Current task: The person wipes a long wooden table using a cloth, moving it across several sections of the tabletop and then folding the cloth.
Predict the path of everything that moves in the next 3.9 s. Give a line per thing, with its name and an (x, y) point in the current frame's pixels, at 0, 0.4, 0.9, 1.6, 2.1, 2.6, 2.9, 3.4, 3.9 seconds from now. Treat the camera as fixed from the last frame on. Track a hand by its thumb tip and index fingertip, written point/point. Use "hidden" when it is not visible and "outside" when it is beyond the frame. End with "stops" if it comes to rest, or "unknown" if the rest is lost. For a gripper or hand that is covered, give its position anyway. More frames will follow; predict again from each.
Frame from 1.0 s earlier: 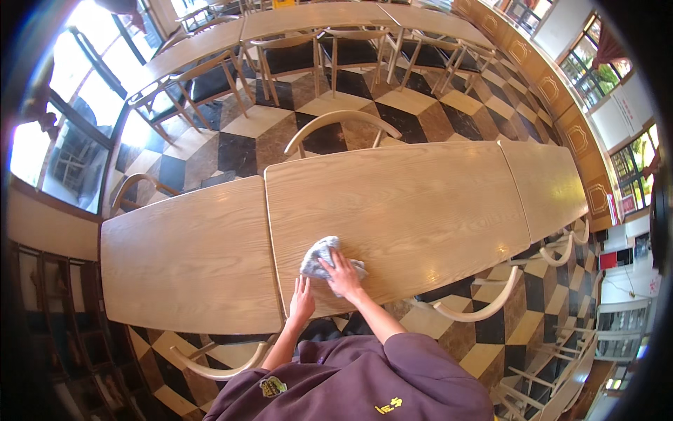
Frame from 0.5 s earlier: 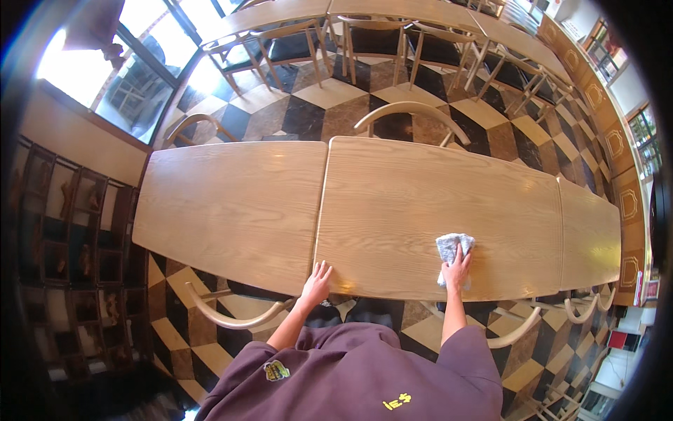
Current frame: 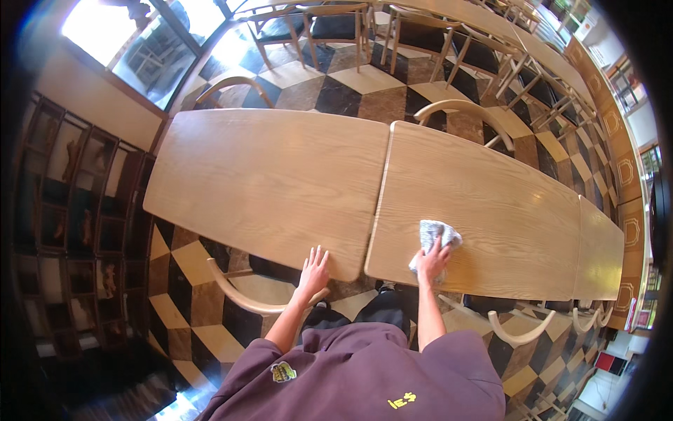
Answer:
grey-white cleaning cloth: (435, 243) (298, 234) (370, 239) (366, 248) (267, 229) (370, 241) (366, 237) (236, 207) (303, 223)
left hand: (326, 273)/(327, 252) (288, 273)/(289, 254) (283, 271)/(286, 252) (267, 257)/(273, 247) (244, 256)/(249, 239) (241, 254)/(247, 238) (241, 257)/(245, 239) (231, 248)/(234, 245) (217, 242)/(220, 239)
right hand: (424, 251)/(441, 236) (295, 250)/(293, 228) (368, 258)/(373, 232) (353, 256)/(370, 243) (259, 245)/(261, 226) (364, 251)/(377, 235) (356, 240)/(372, 228) (236, 219)/(232, 204) (299, 233)/(306, 216)

